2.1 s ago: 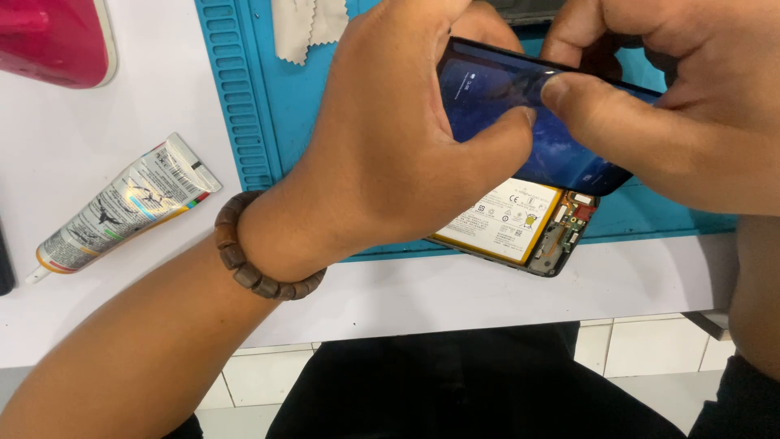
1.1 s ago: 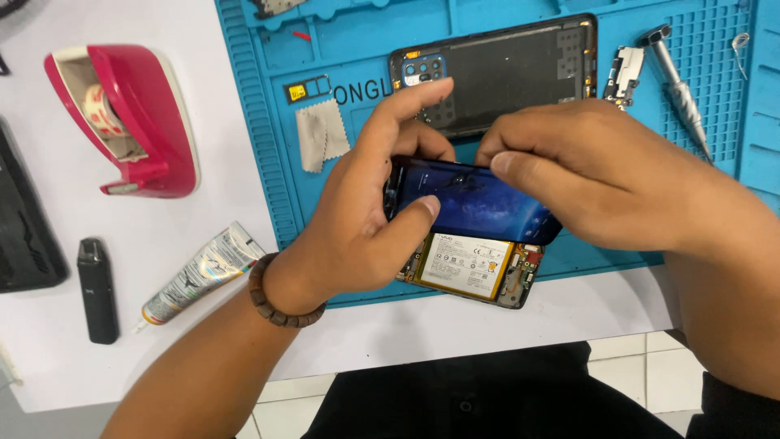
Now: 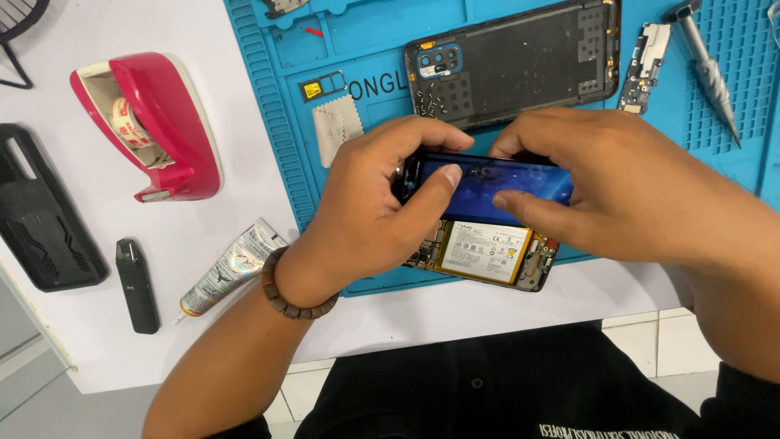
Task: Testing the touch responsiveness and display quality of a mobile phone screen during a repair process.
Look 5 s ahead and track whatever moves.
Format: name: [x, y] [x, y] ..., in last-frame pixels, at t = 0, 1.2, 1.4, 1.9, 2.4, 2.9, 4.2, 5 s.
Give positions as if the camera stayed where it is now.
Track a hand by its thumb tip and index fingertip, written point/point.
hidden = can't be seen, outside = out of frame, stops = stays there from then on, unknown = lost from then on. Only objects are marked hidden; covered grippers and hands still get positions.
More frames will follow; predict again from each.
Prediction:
left hand: [451, 169]/[468, 144] [449, 166]/[453, 169] [451, 171]/[451, 168] [439, 181]/[456, 166] [427, 168]/[458, 146] [436, 171]/[458, 148] [433, 179]/[460, 149] [413, 192]/[453, 138]
right hand: [511, 203]/[499, 172] [489, 191]/[497, 173] [490, 190]/[496, 168] [500, 197]/[500, 165] [508, 170]/[499, 147] [537, 187]/[518, 150] [565, 202]/[544, 141] [544, 193]/[524, 134]

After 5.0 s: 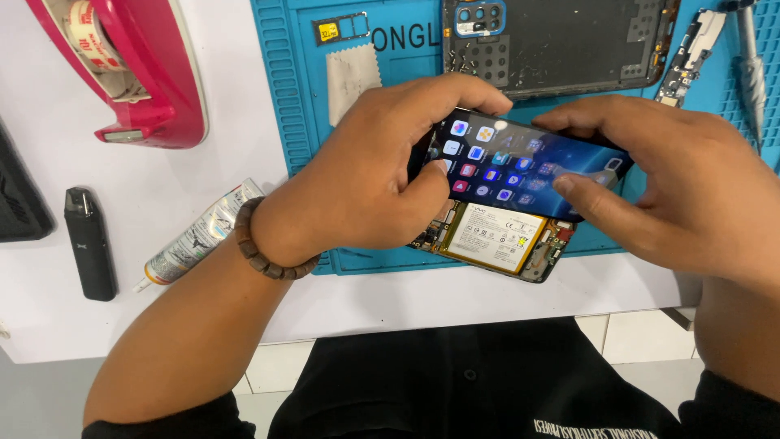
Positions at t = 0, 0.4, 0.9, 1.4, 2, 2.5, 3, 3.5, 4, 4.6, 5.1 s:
left hand: [440, 165]/[497, 107] [464, 153]/[498, 105] [438, 153]/[495, 106] [462, 158]/[503, 107] [460, 135]/[507, 87] [475, 142]/[506, 104] [474, 150]/[506, 112] [471, 152]/[510, 112] [470, 153]/[506, 116] stops
right hand: [567, 182]/[552, 117] [565, 179]/[551, 120] [565, 179]/[551, 120] [549, 170]/[535, 114] [550, 174]/[538, 125] [600, 210]/[578, 118] [596, 197]/[584, 113] [558, 207]/[574, 112] [567, 205]/[586, 104] [566, 199]/[555, 116] [569, 188]/[554, 110]

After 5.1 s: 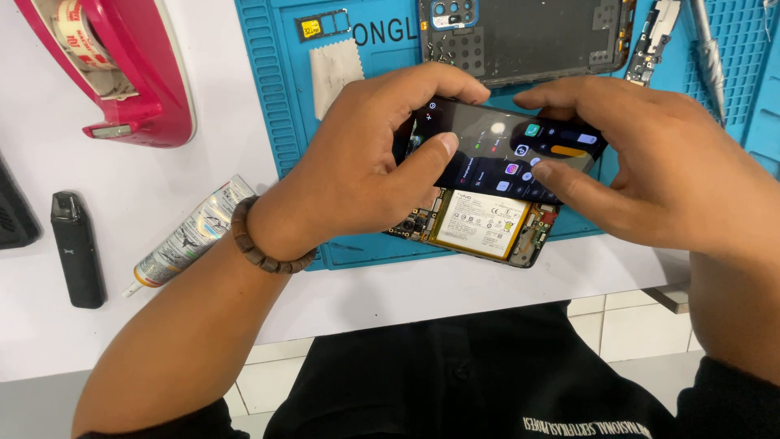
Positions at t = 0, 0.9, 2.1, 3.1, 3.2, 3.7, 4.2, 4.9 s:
right hand: [548, 171]/[529, 98] [547, 183]/[512, 100] [553, 163]/[519, 87] [553, 158]/[521, 80] [553, 159]/[523, 81] [550, 167]/[517, 86] [521, 159]/[511, 86] [516, 158]/[510, 84]

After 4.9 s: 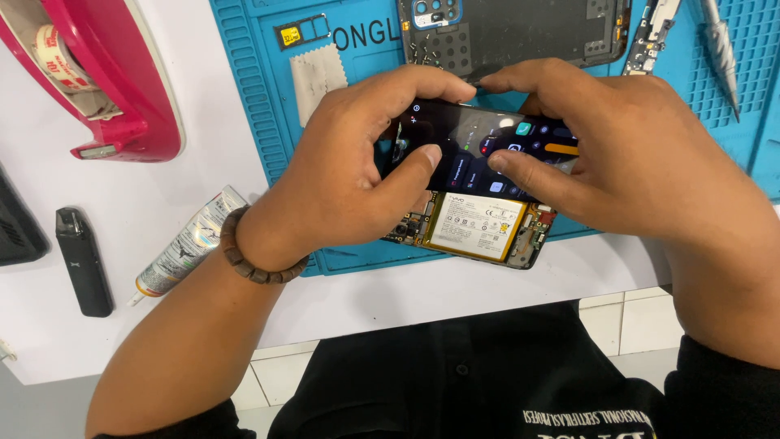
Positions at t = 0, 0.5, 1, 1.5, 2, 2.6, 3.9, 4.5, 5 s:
left hand: [426, 148]/[465, 94] [429, 146]/[464, 92] [453, 139]/[467, 76] [456, 134]/[465, 77] [457, 138]/[468, 79] [479, 155]/[473, 60] [482, 148]/[478, 53] [484, 148]/[479, 60] [481, 139]/[476, 45]
right hand: [506, 160]/[497, 83] [546, 181]/[503, 81] [515, 147]/[509, 120] [507, 138]/[509, 121] [503, 138]/[507, 126] [518, 131]/[518, 122] [515, 134]/[517, 125] [515, 135]/[518, 127] [518, 132]/[516, 120]

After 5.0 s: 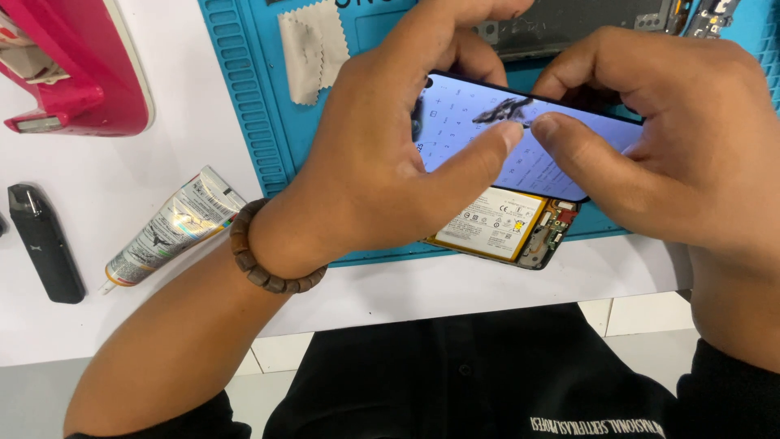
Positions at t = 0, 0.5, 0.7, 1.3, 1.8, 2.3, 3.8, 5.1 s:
lit phone display panel: [526, 137] [526, 137] [526, 137] [524, 138] [523, 139] [524, 135] [515, 135] [502, 143]
left hand: [510, 129]/[517, 8] [499, 103]/[517, 6] [498, 101]/[521, 8] [503, 105]/[524, 16] [505, 105]/[522, 21] [477, 128]/[494, 33] [477, 133]/[479, 70] [470, 135]/[472, 90]
right hand: [549, 120]/[547, 105] [545, 115]/[547, 101] [543, 110]/[544, 102] [534, 107]/[541, 107] [535, 109]/[541, 110] [548, 110]/[551, 99] [506, 86]/[516, 95] unknown

